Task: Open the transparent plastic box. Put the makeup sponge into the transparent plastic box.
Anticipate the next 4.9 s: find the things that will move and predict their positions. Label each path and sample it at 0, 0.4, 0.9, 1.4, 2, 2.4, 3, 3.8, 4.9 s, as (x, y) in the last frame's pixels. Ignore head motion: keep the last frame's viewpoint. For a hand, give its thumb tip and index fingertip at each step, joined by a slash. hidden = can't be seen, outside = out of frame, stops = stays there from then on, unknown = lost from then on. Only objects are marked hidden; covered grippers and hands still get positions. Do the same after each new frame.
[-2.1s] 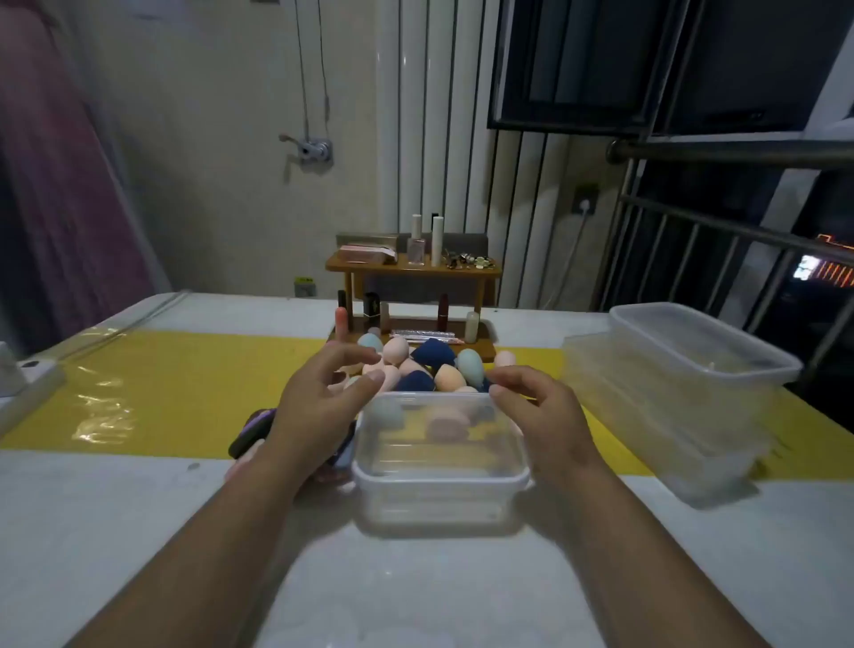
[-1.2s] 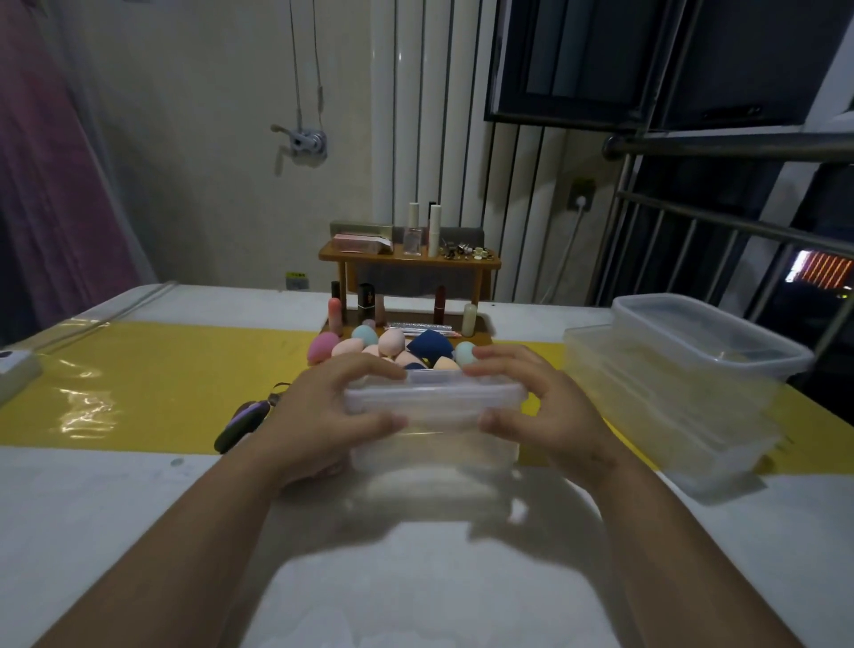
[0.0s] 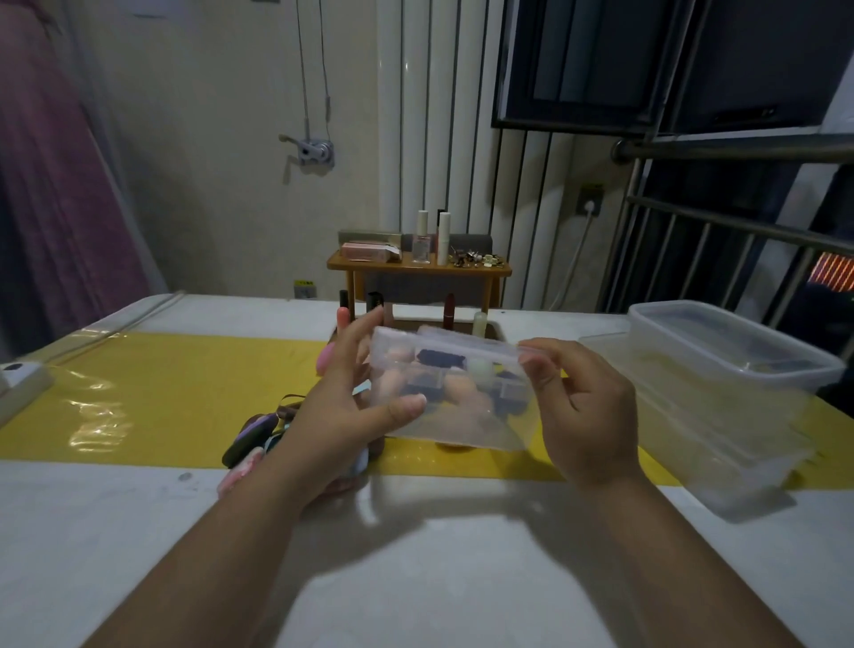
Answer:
transparent plastic box with hinged lid: (451, 389) (463, 432) (459, 447) (456, 448) (455, 446) (445, 442) (447, 440) (442, 445) (440, 445)
large navy makeup sponge: (510, 394) (510, 394) (510, 394) (510, 394) (510, 394) (510, 394) (522, 392) (529, 365) (391, 453)
left hand: (428, 406)/(391, 304) (415, 360)/(393, 364) (364, 406)/(362, 397) (366, 408)/(360, 405) (393, 417)/(393, 360) (376, 412)/(375, 357) (372, 417)/(383, 355) (368, 413)/(379, 358) (363, 413)/(381, 358)
right hand: (536, 349)/(519, 345) (565, 339)/(543, 346) (528, 369)/(554, 386) (530, 403)/(516, 407) (505, 412)/(524, 394) (540, 412)/(536, 390) (511, 400)/(505, 372) (531, 371)/(541, 355) (396, 449)/(391, 417)

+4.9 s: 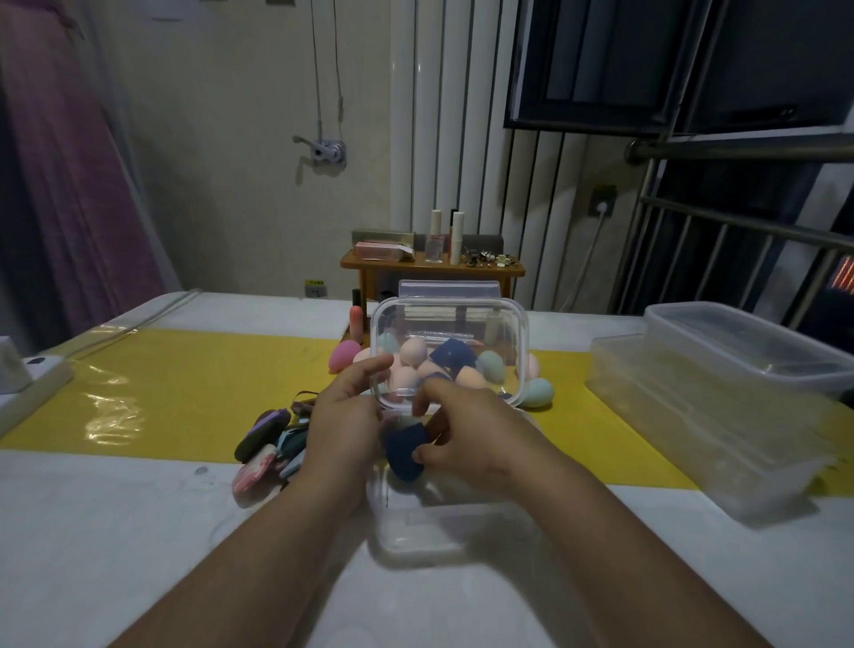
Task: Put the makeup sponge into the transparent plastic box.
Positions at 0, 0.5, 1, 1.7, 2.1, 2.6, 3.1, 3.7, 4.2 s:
mint green makeup sponge: (536, 393) (536, 393) (536, 393) (543, 411) (569, 353) (467, 427) (446, 451) (436, 459) (436, 459)
right hand: (410, 447)/(406, 415) (415, 421)/(414, 410) (543, 366)/(531, 368) (555, 414)/(545, 393) (561, 364)/(565, 336) (461, 418)/(454, 396) (446, 442)/(446, 427) (447, 424)/(440, 403) (538, 371)/(531, 375)

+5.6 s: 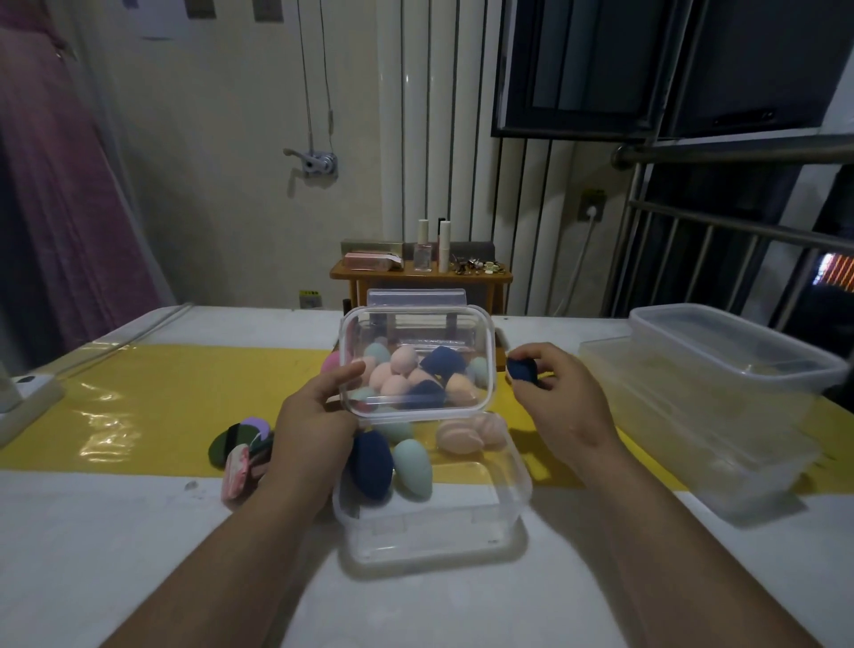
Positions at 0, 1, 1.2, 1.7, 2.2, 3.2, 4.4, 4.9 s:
small navy makeup sponge: (522, 370) (445, 456) stops
pale pink makeup sponge: (491, 429) (491, 429) (491, 429) (491, 429) (491, 429) (498, 416) (476, 455) (475, 461)
right hand: (515, 378)/(507, 355) (452, 436)/(446, 429) (443, 448)/(440, 441) (450, 433)/(438, 426) (506, 403)/(494, 400) (499, 405)/(501, 396) (474, 434)/(465, 431) (460, 436)/(465, 434)

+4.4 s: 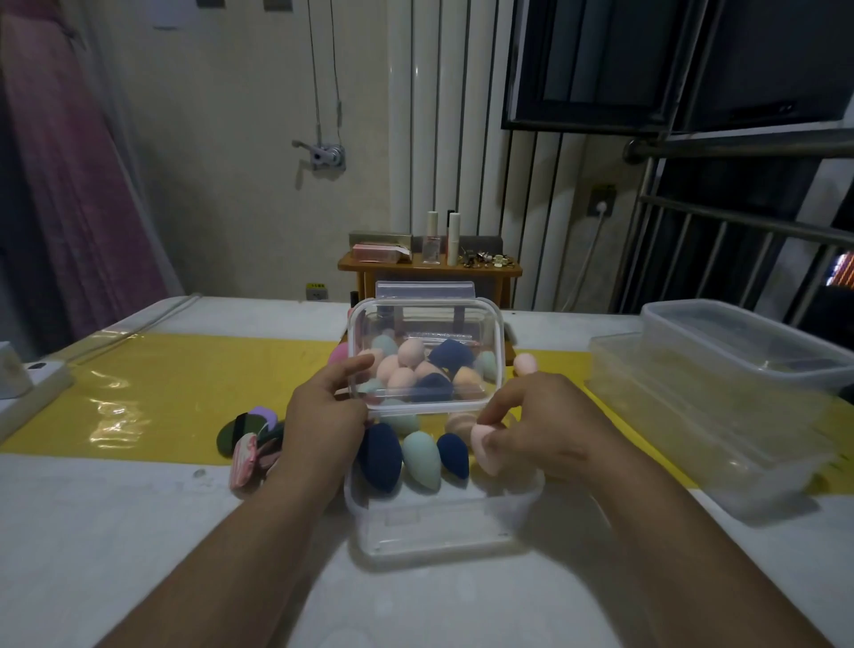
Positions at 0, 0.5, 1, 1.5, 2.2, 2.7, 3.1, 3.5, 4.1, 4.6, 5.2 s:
transparent plastic box with hinged lid: (438, 444) (438, 443) (438, 443) (438, 441) (441, 438) (442, 440) (445, 441) (441, 439) (442, 439) (443, 441) (472, 440)
small pale pink makeup sponge: (524, 365) (524, 365) (524, 365) (524, 365) (523, 364) (535, 351) (462, 371) (399, 466) (381, 487) (439, 463) (439, 463)
left hand: (368, 410)/(378, 353) (365, 412)/(378, 353) (367, 412)/(378, 353) (361, 412)/(374, 352) (365, 401)/(376, 349) (366, 405)/(377, 350) (365, 412)/(382, 356) (360, 410)/(377, 352) (360, 410)/(375, 352) (362, 410)/(379, 354) (384, 392)/(377, 360)
right hand: (484, 427)/(475, 423) (469, 429)/(474, 427) (500, 385)/(504, 400) (529, 403)/(526, 371) (514, 396)/(514, 363) (528, 357)/(537, 362) (459, 368)/(453, 341) (397, 449)/(396, 441) (381, 485)/(393, 471) (434, 398)/(439, 405) (541, 393)/(527, 381)

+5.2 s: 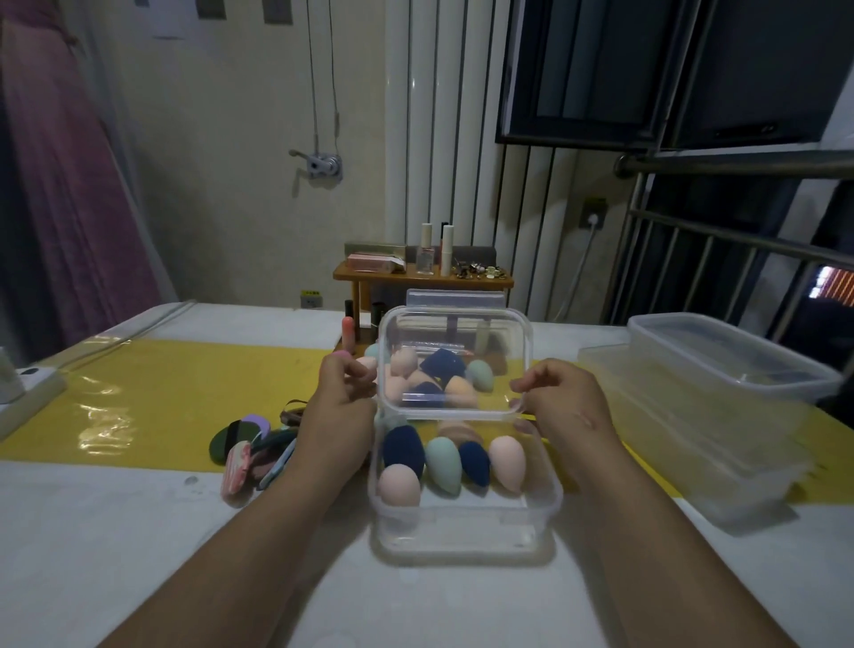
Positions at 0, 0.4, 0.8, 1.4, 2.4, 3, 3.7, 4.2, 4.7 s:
transparent plastic box with hinged lid: (462, 449) (492, 446) stops
mint green makeup sponge: (394, 429) (394, 429) (392, 422) (423, 401) (476, 465) (464, 476) stops
left hand: (375, 400)/(370, 369) (383, 421)/(403, 384) (383, 418)/(384, 404) (418, 416)/(422, 379) (412, 421)/(410, 395) (414, 425)/(418, 409) (414, 414)/(419, 413) (386, 421)/(378, 400) (397, 415)/(373, 400)
right hand: (529, 403)/(516, 391) (554, 394)/(573, 388) (557, 396)/(567, 385) (535, 384)/(533, 377) (490, 480)/(481, 446) (473, 491)/(482, 462) (475, 409)/(467, 407) (483, 403)/(460, 393) (484, 403)/(460, 393)

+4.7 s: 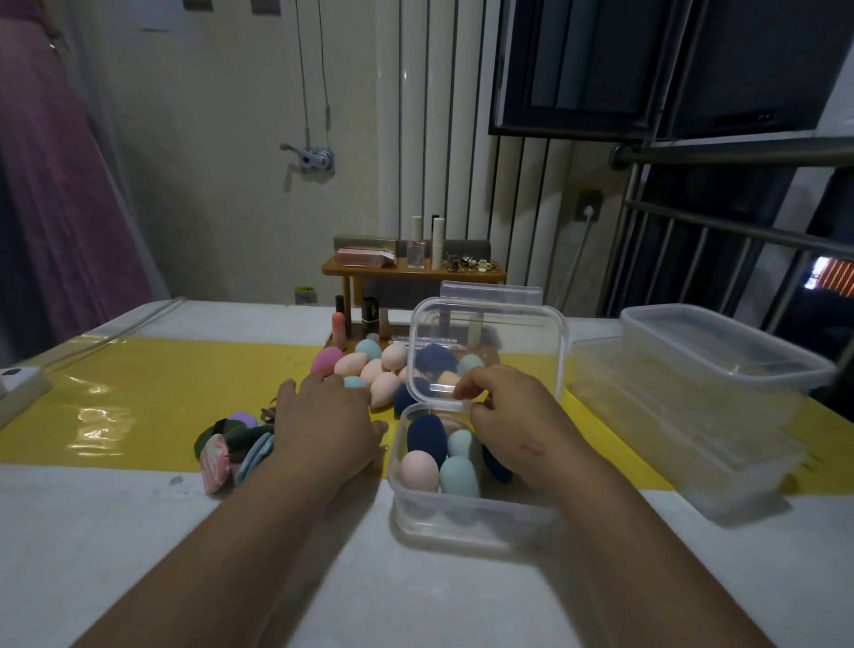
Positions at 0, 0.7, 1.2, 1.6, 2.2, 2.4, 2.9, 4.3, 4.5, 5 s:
light aqua makeup sponge: (354, 383) (432, 390) (487, 408) (494, 462) (488, 471) (488, 472) (502, 472) stops
peach beige makeup sponge: (323, 393) (323, 393) (323, 393) (323, 393) (323, 393) (323, 393) (323, 393) hidden (420, 383) (449, 398)
left hand: (387, 412)/(363, 396) (407, 405)/(438, 400) (405, 415)/(428, 403) (397, 417)/(416, 395) (402, 420)/(419, 396) (401, 421)/(418, 396) (410, 415)/(424, 390) (368, 387)/(389, 377) (391, 395)/(413, 393) (436, 402)/(431, 390)
right hand: (474, 398)/(451, 388) (434, 407)/(438, 369) (490, 413)/(484, 392) (500, 469)/(500, 447) (492, 486)/(497, 447) (505, 479)/(501, 461) (487, 399)/(458, 390) (495, 398)/(465, 391) (480, 388)/(464, 390) (452, 398)/(454, 360)

